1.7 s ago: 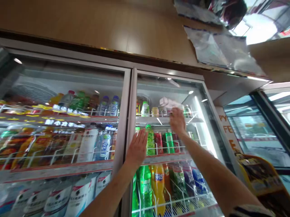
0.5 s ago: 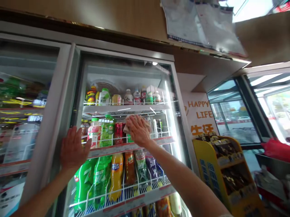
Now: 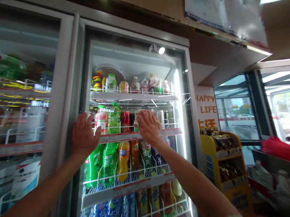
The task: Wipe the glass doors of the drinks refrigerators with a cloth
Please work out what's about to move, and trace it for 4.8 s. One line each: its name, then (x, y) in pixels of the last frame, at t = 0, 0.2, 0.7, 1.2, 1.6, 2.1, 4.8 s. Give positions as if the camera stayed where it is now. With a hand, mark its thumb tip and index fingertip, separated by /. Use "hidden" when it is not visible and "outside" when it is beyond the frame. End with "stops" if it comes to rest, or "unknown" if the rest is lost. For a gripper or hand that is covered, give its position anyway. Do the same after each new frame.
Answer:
pale crumpled cleaning cloth: (147, 121) (172, 119) (165, 130) (149, 141) (123, 152) (130, 165) (175, 169)
left hand: (100, 127)/(92, 115) (100, 133)/(91, 121) (100, 142)/(91, 129) (99, 153)/(91, 139) unknown
right hand: (145, 123)/(143, 112) (164, 119)/(165, 110) (158, 132)/(157, 121) (144, 146)/(142, 135) (120, 156)/(115, 145) (128, 169)/(122, 158) (162, 176)/(160, 162)

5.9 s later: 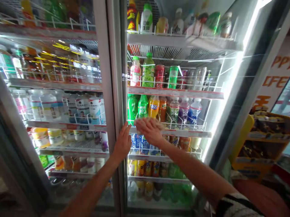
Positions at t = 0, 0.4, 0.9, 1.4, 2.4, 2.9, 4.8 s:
pale crumpled cleaning cloth: (148, 125) (155, 123) (182, 104) (236, 93) (153, 79) (139, 94) (216, 86)
left hand: (129, 136)/(131, 124) (127, 141)/(130, 130) (143, 121)/(146, 110) unknown
right hand: (144, 134)/(136, 127) (148, 134)/(141, 128) (173, 111)/(171, 102) (224, 92)/(231, 83) (143, 87)/(137, 76) (131, 100)/(123, 92) (207, 88)/(214, 75)

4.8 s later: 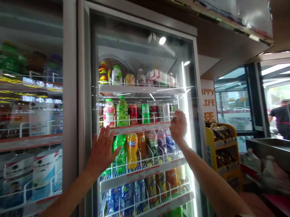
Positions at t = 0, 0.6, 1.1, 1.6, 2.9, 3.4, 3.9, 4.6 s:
pale crumpled cleaning cloth: (179, 120) (152, 117) (146, 122) outside outside outside outside outside
left hand: (120, 145)/(114, 129) (115, 147)/(113, 134) (99, 160)/(101, 142) outside outside outside outside outside
right hand: (174, 121)/(175, 112) (146, 122)/(146, 111) (142, 127)/(146, 114) (28, 151)/(14, 134) (22, 142)/(25, 124) (13, 148)/(19, 128) (20, 146)/(23, 127) (12, 147)/(16, 128)

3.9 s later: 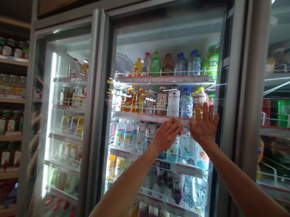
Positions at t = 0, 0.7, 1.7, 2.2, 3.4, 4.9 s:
pale crumpled cleaning cloth: (174, 126) (122, 123) (147, 127) (155, 136) (118, 124) (112, 112)
left hand: (171, 132)/(177, 125) (130, 124)/(129, 115) (145, 133)/(150, 126) (153, 143)/(159, 138) (128, 130)/(128, 121) (120, 118)/(119, 109)
right hand: (189, 119)/(196, 106) (190, 119)/(197, 105) (188, 120)/(196, 109) (186, 125)/(194, 113) (171, 134)/(175, 122) (173, 135)/(175, 124)

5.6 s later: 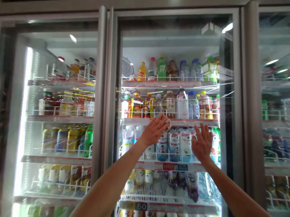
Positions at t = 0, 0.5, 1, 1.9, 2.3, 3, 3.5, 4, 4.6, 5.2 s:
pale crumpled cleaning cloth: (164, 123) (170, 123) (158, 104) (167, 100) (158, 99) (172, 104) (169, 116) (166, 124) (170, 135) (183, 140)
left hand: (159, 126)/(165, 120) (166, 128)/(173, 122) (160, 112)/(164, 105) (169, 108)/(174, 97) (150, 108)/(144, 96) (144, 112)/(137, 102) (147, 118)/(140, 107) (145, 123)/(139, 111) unknown
right hand: (193, 136)/(195, 125) (193, 136)/(195, 125) (193, 136)/(196, 126) (192, 135)/(195, 125) (152, 100)/(153, 91) (170, 110)/(169, 102) (169, 123)/(168, 112) (166, 131)/(164, 121) (167, 144)/(164, 133) (178, 149)/(176, 139)

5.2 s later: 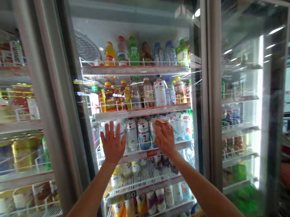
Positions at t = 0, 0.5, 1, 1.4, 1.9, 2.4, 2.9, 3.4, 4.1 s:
pale crumpled cleaning cloth: (162, 127) (165, 135) (155, 146) (154, 150) (167, 150) (158, 150) (153, 142) (159, 140) (183, 118)
right hand: (158, 136)/(155, 127) (163, 142)/(160, 133) (153, 154)/(148, 146) (155, 158)/(151, 149) (162, 156)/(161, 146) (157, 156)/(154, 147) (155, 148)/(151, 139) (160, 145)/(156, 135) (170, 126)/(171, 116)

